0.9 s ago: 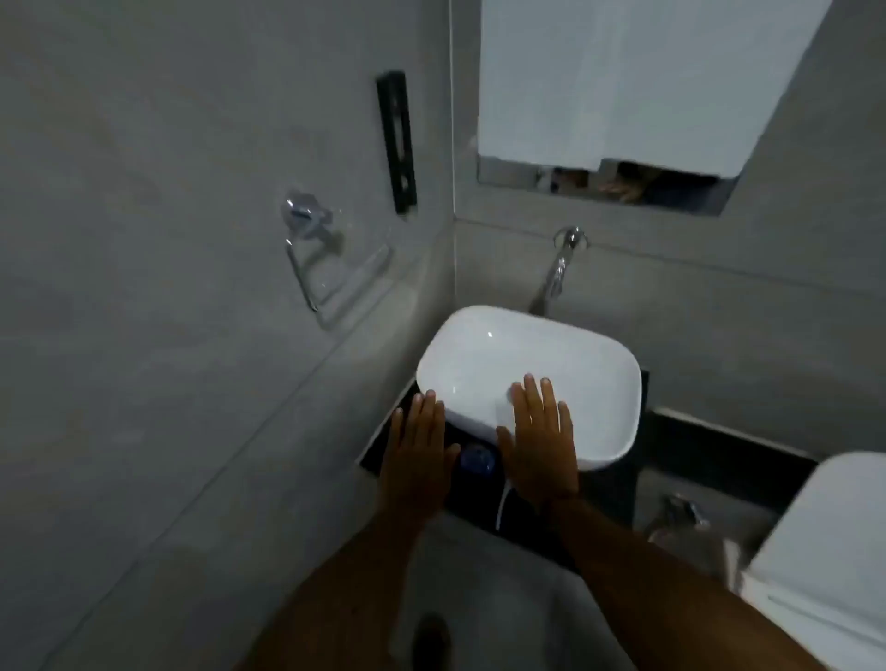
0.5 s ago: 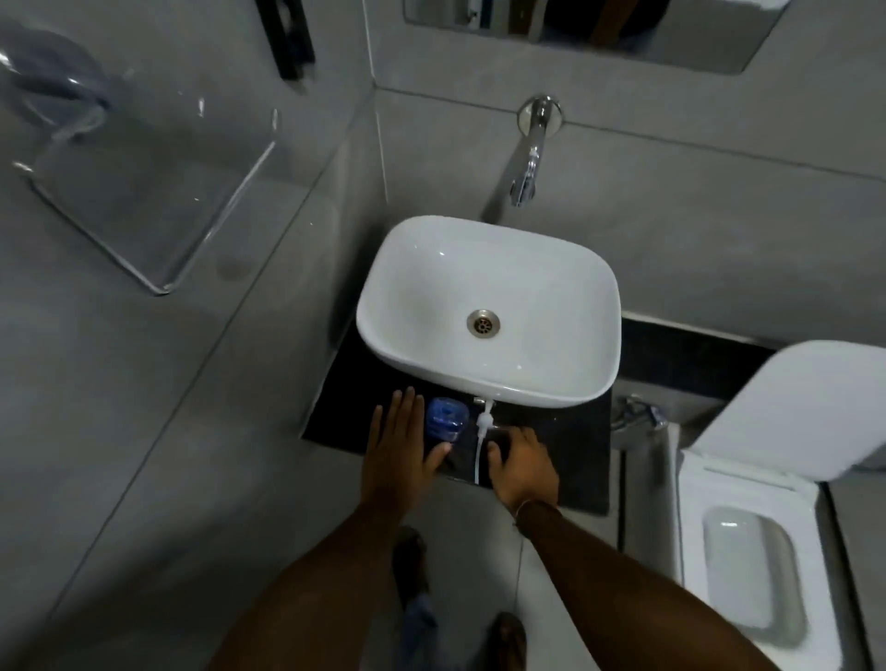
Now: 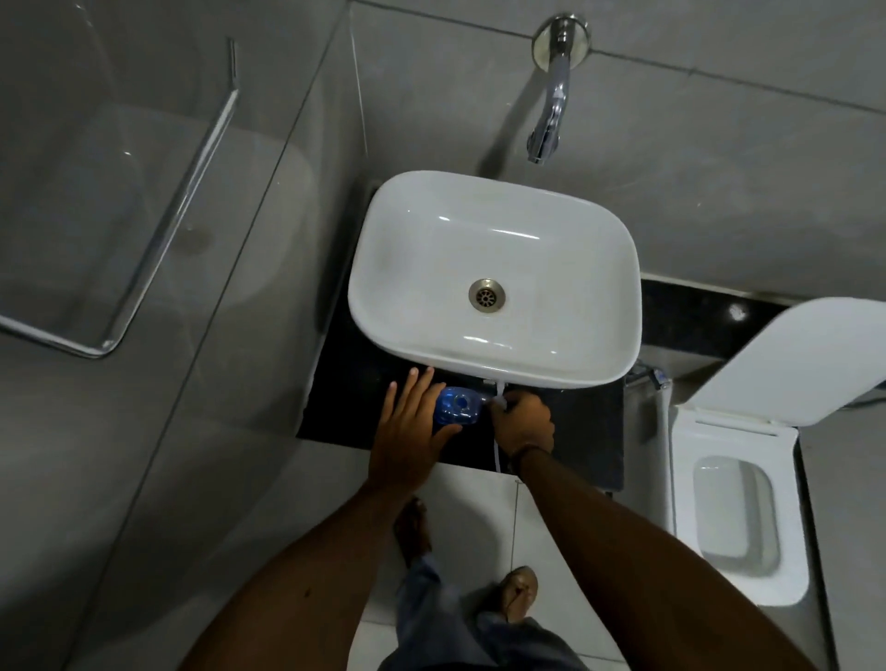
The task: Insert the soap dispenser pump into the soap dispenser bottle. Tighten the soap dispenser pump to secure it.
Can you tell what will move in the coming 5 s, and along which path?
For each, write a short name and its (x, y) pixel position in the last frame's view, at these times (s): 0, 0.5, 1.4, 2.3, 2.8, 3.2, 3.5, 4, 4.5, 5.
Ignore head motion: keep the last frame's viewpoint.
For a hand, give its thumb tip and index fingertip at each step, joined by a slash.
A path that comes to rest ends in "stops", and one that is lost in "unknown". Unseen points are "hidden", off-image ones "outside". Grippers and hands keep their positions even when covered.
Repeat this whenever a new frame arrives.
white soap dispenser pump: (498, 403) (541, 376) (462, 396) stops
right hand: (490, 401)/(493, 410) (531, 386)/(537, 377) (459, 410)/(461, 391) (457, 413)/(461, 390) (448, 428)/(471, 404) (455, 428)/(470, 393) (451, 414)/(461, 396) (461, 425)/(487, 372) (456, 400)/(463, 388) (449, 401)/(465, 398)

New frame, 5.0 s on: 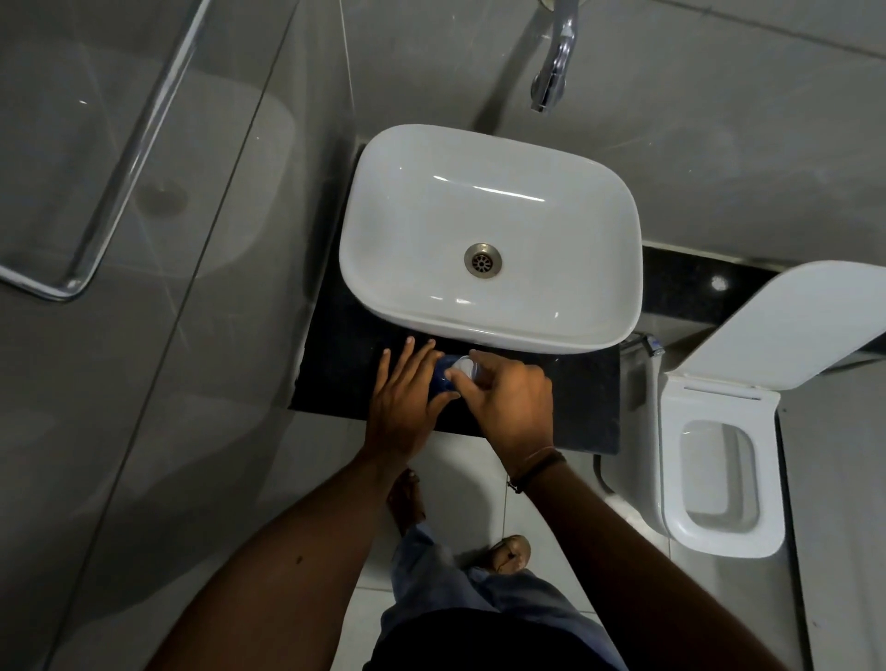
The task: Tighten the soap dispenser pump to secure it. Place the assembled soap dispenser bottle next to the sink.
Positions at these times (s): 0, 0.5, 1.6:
white soap dispenser pump: (464, 368) (464, 371) (361, 343)
blue soap dispenser bottle: (448, 374) (452, 375) (358, 351)
left hand: (453, 384)/(434, 354) (454, 391)/(436, 357) (359, 355)/(338, 332)
right hand: (450, 367)/(466, 364) (481, 415)/(487, 361) (376, 370)/(380, 334)

